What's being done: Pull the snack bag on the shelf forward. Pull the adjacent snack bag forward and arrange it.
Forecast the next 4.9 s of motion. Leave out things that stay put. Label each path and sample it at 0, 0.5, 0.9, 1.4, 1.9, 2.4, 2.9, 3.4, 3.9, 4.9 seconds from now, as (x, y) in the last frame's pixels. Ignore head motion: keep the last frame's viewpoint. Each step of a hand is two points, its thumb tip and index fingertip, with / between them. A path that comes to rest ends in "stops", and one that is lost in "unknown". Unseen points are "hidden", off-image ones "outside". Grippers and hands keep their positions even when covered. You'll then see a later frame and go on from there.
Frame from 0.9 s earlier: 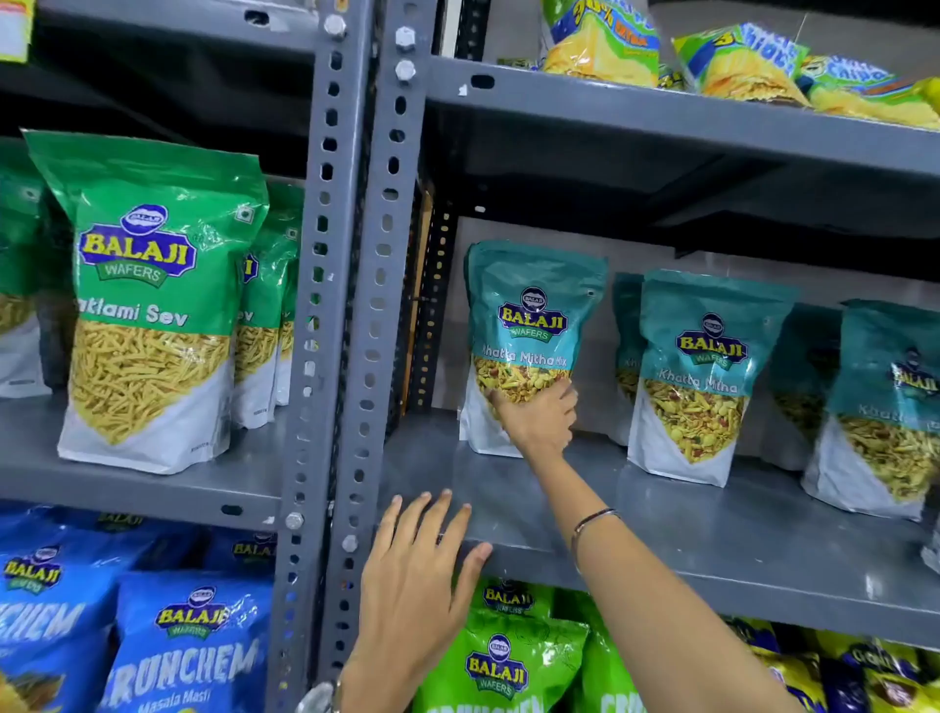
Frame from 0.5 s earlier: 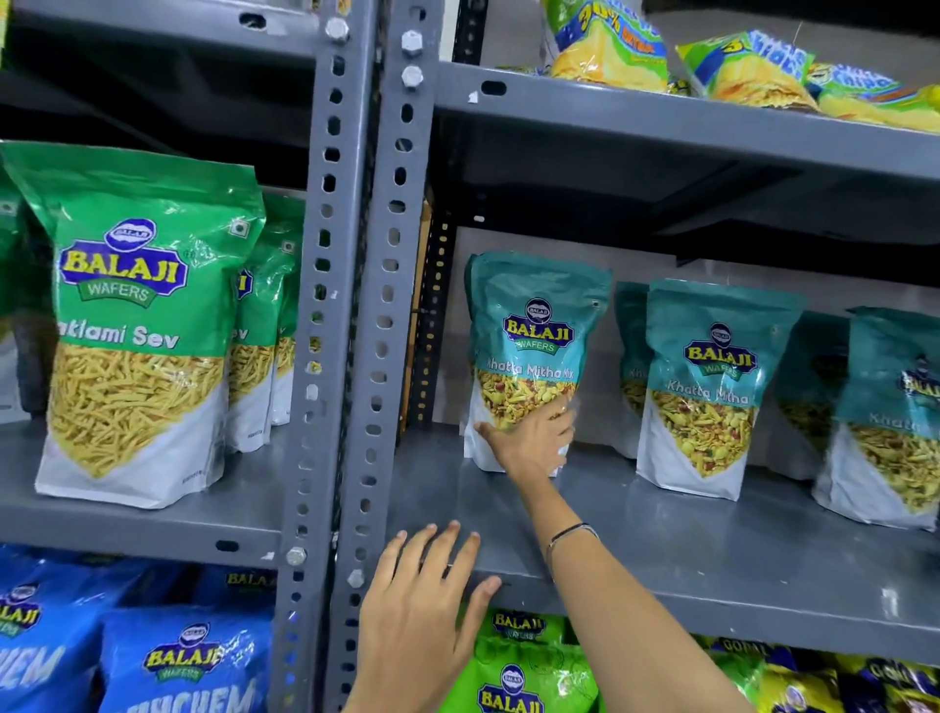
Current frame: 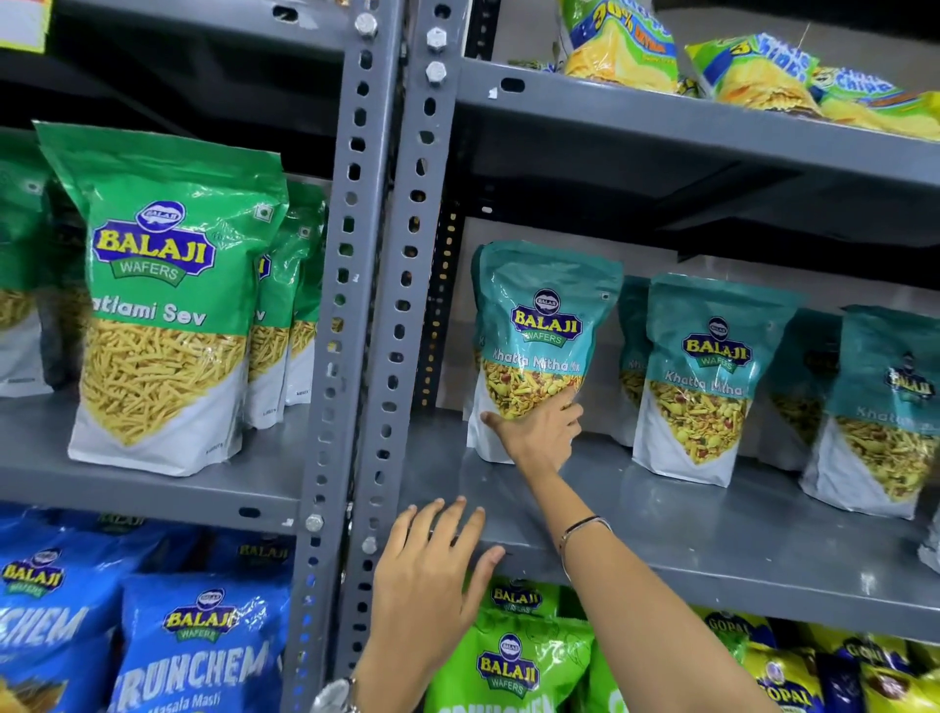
teal Balaji Khatta Mitha Mix bag: (539, 353) (552, 363) (562, 370) stops
teal Balaji Khatta Mitha Mix bag: (703, 381) (703, 381) (703, 381) (703, 381) (703, 381) (703, 381) (703, 381) (712, 378) (705, 374) (792, 408)
left hand: (493, 540)/(471, 515) (492, 540)/(468, 517) (493, 544)/(465, 522) (493, 545)/(464, 526) (494, 546)/(464, 523) (535, 577)/(513, 521) (705, 575)/(677, 528) (706, 570)/(666, 539) (701, 569)/(666, 538) (705, 576)/(664, 549)
right hand: (482, 412)/(576, 388) (485, 437)/(598, 408) (490, 452)/(616, 420) (492, 458)/(626, 426) (491, 459)/(627, 427) (675, 426)/(738, 435) (746, 440)/(798, 434) (669, 396)/(753, 397) (660, 407)/(746, 409) (731, 463)/(860, 458)

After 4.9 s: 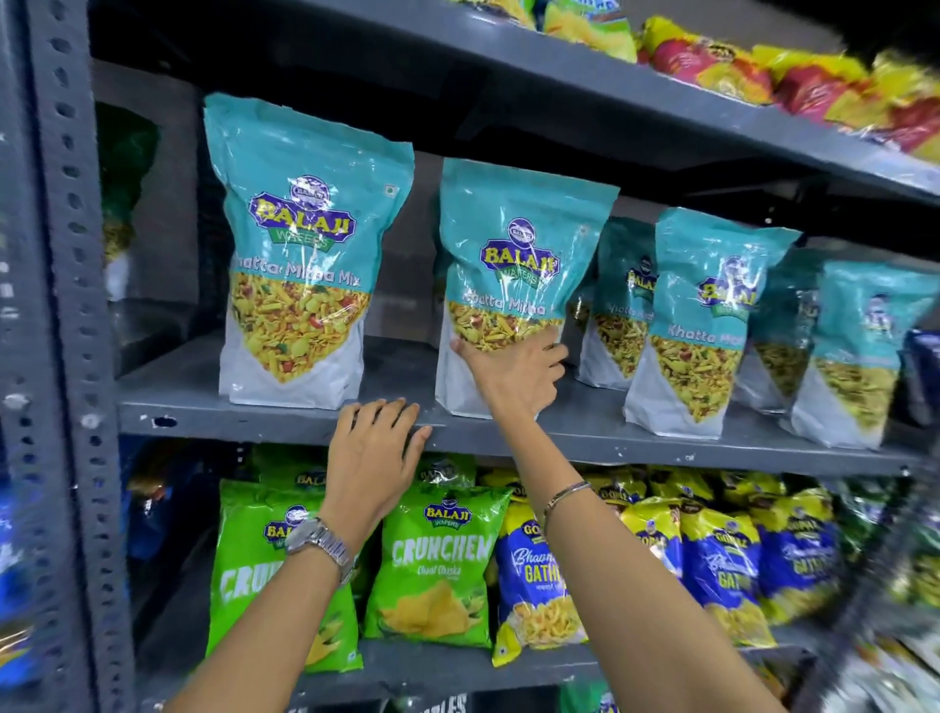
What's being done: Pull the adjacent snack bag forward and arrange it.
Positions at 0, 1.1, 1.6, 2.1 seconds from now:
right hand: (451, 335)/(556, 329) (460, 359)/(564, 334) (453, 354)/(554, 330) (453, 355)/(551, 329)

